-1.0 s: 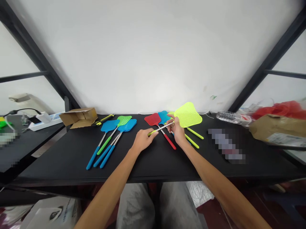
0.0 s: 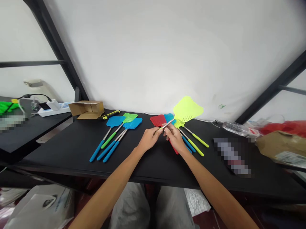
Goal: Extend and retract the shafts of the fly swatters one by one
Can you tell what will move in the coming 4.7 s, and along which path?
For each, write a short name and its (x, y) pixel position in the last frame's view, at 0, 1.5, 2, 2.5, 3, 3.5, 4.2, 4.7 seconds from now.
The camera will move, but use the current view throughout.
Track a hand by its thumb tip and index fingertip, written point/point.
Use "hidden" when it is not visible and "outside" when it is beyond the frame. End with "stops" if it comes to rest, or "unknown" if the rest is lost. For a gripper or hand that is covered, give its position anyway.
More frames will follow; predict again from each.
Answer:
yellow fly swatter: (186, 111) (162, 120) stops
blue fly swatter: (134, 123) (146, 125) (130, 120) (173, 122) (179, 118) (184, 121) (187, 118) (202, 118)
left hand: (163, 130)/(162, 137) (140, 131)/(144, 127) (126, 128)/(131, 123) (161, 132)/(167, 127) (161, 132)/(160, 131) (163, 132)/(162, 131) (163, 130)/(161, 135) (159, 132)/(158, 131)
right hand: (167, 128)/(163, 125) (172, 133)/(169, 128) (169, 134)/(167, 130) (165, 129)/(162, 129) (175, 123)/(174, 124) (170, 125)/(168, 126) (173, 123)/(171, 124) (189, 118)/(185, 121)

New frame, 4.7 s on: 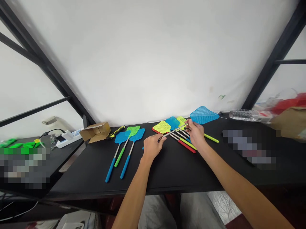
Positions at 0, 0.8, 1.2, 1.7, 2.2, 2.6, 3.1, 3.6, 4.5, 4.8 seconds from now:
blue fly swatter: (202, 116) (200, 111) (214, 108) (216, 103) (218, 98) (228, 96) (232, 95) (233, 96) (257, 89) (260, 86)
right hand: (189, 119)/(187, 121) (177, 126)/(174, 129) (191, 118)/(188, 123) (170, 134)/(168, 134) (173, 129)/(171, 132) (185, 121)/(181, 124) (177, 127)/(173, 130) (178, 124)/(176, 128) (173, 130)/(171, 132) (183, 122)/(181, 125)

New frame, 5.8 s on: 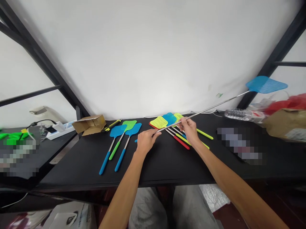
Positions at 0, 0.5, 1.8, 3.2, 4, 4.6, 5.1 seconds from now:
blue fly swatter: (264, 85) (252, 84) (227, 94) (213, 103) (200, 105) (207, 107) (189, 111)
left hand: (161, 133)/(160, 131) (162, 132)/(161, 131) (162, 133)/(161, 132) (162, 133)/(161, 133) (163, 132)/(162, 134) (165, 135)/(165, 138) (164, 133)/(165, 137)
right hand: (181, 119)/(178, 122) (173, 122)/(169, 124) (171, 125)/(169, 127) (180, 119)/(176, 123) (188, 114)/(182, 115) (197, 111)/(193, 115) (179, 118)/(178, 123)

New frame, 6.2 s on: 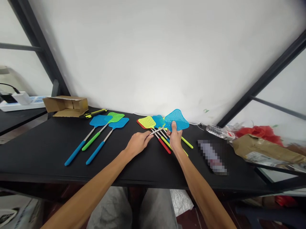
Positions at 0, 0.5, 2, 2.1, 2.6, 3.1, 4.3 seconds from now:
blue fly swatter: (175, 121) (175, 121) (139, 123) stops
blue fly swatter: (119, 123) (119, 123) (119, 123) (119, 123) (128, 124) (155, 123) (173, 122)
left hand: (153, 136)/(151, 138) (152, 135)/(151, 134) (128, 127)/(126, 123) (125, 130)/(124, 124) (124, 131)/(127, 124) (147, 131)/(152, 128) (154, 132)/(153, 133)
right hand: (174, 122)/(173, 127) (171, 122)/(166, 128) (151, 137)/(152, 130) (152, 138)/(153, 129) (157, 135)/(155, 129) (149, 133)/(147, 133) (159, 126)/(156, 127)

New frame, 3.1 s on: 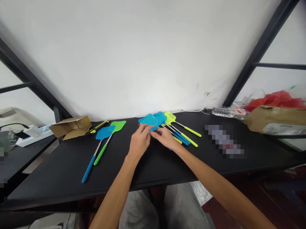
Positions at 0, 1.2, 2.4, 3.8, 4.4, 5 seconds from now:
blue fly swatter: (155, 122) (173, 116) (190, 125) (175, 119) (174, 119) (172, 121)
left hand: (148, 133)/(153, 128) (156, 131)/(156, 132) (149, 133)/(147, 135) (156, 137)/(155, 136) stops
right hand: (151, 133)/(149, 134) (159, 124)/(158, 126) (179, 120)/(188, 115) (168, 121)/(181, 111) (166, 122)/(180, 111) (163, 124)/(177, 111)

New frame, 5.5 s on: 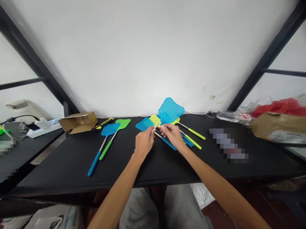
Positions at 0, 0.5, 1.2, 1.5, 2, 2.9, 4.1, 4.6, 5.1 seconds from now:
blue fly swatter: (170, 111) (179, 115) (186, 111) (184, 111) (183, 112) (195, 111) (204, 102) (206, 103) (216, 102)
left hand: (154, 129)/(155, 129) (162, 132)/(162, 130) (162, 134)/(162, 138) (162, 135)/(159, 133) (162, 134)/(160, 132) (161, 133)/(159, 132) (161, 132)/(160, 130) (160, 133)/(159, 130) (160, 133)/(158, 132)
right hand: (162, 126)/(160, 129) (168, 122)/(165, 125) (177, 117)/(175, 121) (174, 118)/(170, 121) (176, 117)/(170, 120) (183, 115)/(179, 117) (172, 120)/(170, 123) (164, 126)/(159, 130) (181, 116)/(176, 122)

